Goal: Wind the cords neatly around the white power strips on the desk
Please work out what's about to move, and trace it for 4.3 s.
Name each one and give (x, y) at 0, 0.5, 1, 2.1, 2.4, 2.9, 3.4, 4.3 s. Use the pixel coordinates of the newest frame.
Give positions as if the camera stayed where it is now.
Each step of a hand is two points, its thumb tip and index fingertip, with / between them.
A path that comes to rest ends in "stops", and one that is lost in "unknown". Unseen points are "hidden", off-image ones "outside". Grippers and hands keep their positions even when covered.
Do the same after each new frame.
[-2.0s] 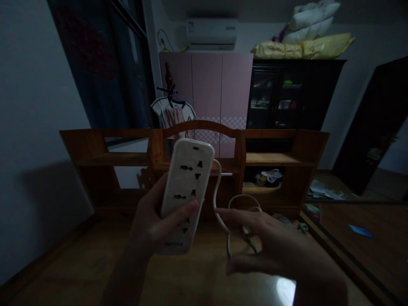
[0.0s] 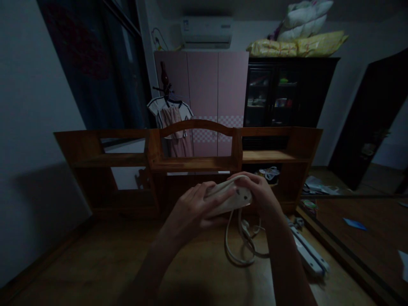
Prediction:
white power strip with cord: (220, 201) (228, 231) (232, 243) (227, 244) (226, 242) (226, 239) (217, 220) (200, 188)
left hand: (224, 220)/(232, 190) (222, 199)/(232, 214) (248, 237)/(250, 218) (241, 228)/(249, 217) (238, 227)/(245, 214) (237, 222)/(242, 212) (228, 202)/(229, 193) (209, 189)/(200, 184)
right hand: (238, 181)/(232, 181) (248, 191)/(238, 189) (252, 194)/(241, 191) (241, 180)/(238, 190) (238, 179)/(235, 190) (235, 177)/(237, 187) (226, 187)/(224, 193) (225, 195)/(228, 198)

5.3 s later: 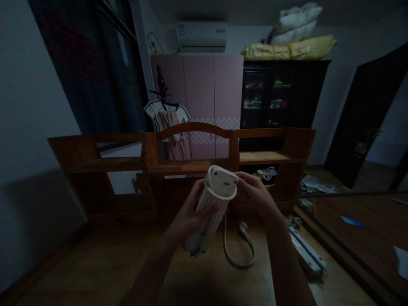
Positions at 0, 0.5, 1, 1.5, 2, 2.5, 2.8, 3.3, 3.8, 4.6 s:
white power strip with cord: (211, 210) (199, 199) (185, 192) (209, 193) (234, 218) (233, 214) (224, 203) (174, 180) (163, 173) (221, 204)
left hand: (220, 203)/(214, 182) (205, 184)/(197, 173) unknown
right hand: (234, 179)/(227, 178) (222, 185)/(215, 184) (222, 194)/(225, 199) (219, 196)/(223, 201) (244, 191)/(245, 193) (235, 183)/(227, 180) (226, 185)/(219, 189) (211, 190)/(203, 178) (209, 201)/(204, 199) (239, 199)/(236, 198)

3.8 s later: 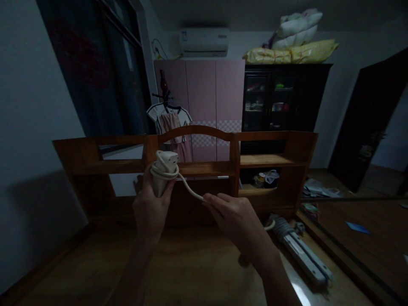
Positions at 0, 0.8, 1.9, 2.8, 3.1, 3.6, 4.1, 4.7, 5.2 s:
white power strip with cord: (163, 177) (221, 209) (213, 219) (212, 217) (218, 217) (217, 218) (215, 215) (214, 210) (211, 209)
left hand: (175, 181)/(152, 166) (228, 219)/(224, 193) (212, 196)/(227, 198) (213, 194)/(215, 186) (224, 208)/(221, 188) (228, 213)/(226, 198) (228, 215)/(224, 192) (226, 212)/(221, 188) (206, 196)/(216, 197)
right hand: (208, 205)/(204, 203) (239, 204)/(236, 203) (232, 188)/(227, 199) (216, 193)/(219, 187) (225, 186)/(222, 189) (223, 189)/(232, 199) (222, 192)/(230, 199) (219, 191)/(225, 194) (214, 196)/(223, 191)

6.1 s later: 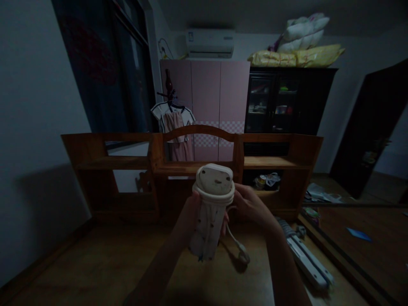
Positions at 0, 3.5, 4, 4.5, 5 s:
white power strip with cord: (211, 212) (184, 197) (192, 204) (182, 190) (190, 196)
left hand: (193, 189)/(225, 211) (199, 190)/(197, 192) (207, 204)/(207, 207) (194, 186)/(190, 184) (199, 186)/(197, 184)
right hand: (230, 190)/(220, 194) (259, 201)/(250, 182) (223, 195)/(215, 202) (223, 199)/(221, 205) (222, 199)/(220, 206)

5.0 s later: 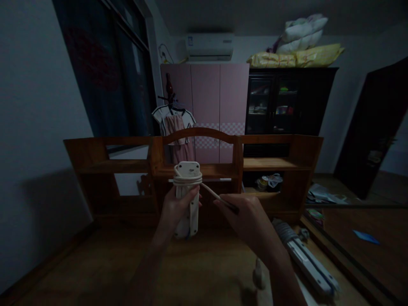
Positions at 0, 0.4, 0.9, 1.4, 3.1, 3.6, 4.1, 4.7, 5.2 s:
white power strip with cord: (187, 200) (183, 196) (203, 197) (234, 233) (221, 206) (200, 193) (198, 209) (202, 211) (201, 211)
left hand: (197, 189)/(195, 187) (193, 186)/(189, 183) (206, 206)/(196, 196) (233, 252)/(231, 231) (224, 217)/(205, 179) (211, 201)/(203, 189) (202, 191)/(212, 198) (205, 189)/(215, 197) (203, 193)/(217, 199)
right hand: (220, 202)/(217, 209) (224, 207)/(231, 215) (219, 218)/(223, 227) (229, 208)/(244, 217) unknown

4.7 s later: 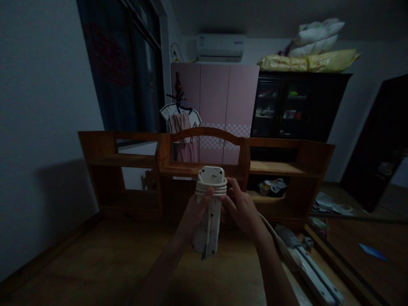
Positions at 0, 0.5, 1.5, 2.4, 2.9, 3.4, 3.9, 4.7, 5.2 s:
white power strip with cord: (208, 211) (209, 210) (213, 210) (212, 212) (214, 205) (218, 204) (211, 198) (205, 192) (212, 188)
left hand: (213, 188)/(222, 197) (212, 192)/(224, 200) (196, 184)/(229, 201) (221, 219)/(226, 206) (221, 212)/(224, 200) (220, 217)/(227, 210) (216, 201)/(220, 196) (216, 196)/(210, 183) (217, 196)/(207, 174)
right hand: (223, 195)/(223, 184) (223, 198)/(226, 179) (228, 195)/(229, 178) (228, 198)/(229, 177) (230, 197)/(232, 177) (235, 194)/(236, 173) (238, 192)/(237, 192) (246, 196)/(243, 199) (239, 200)/(237, 203)

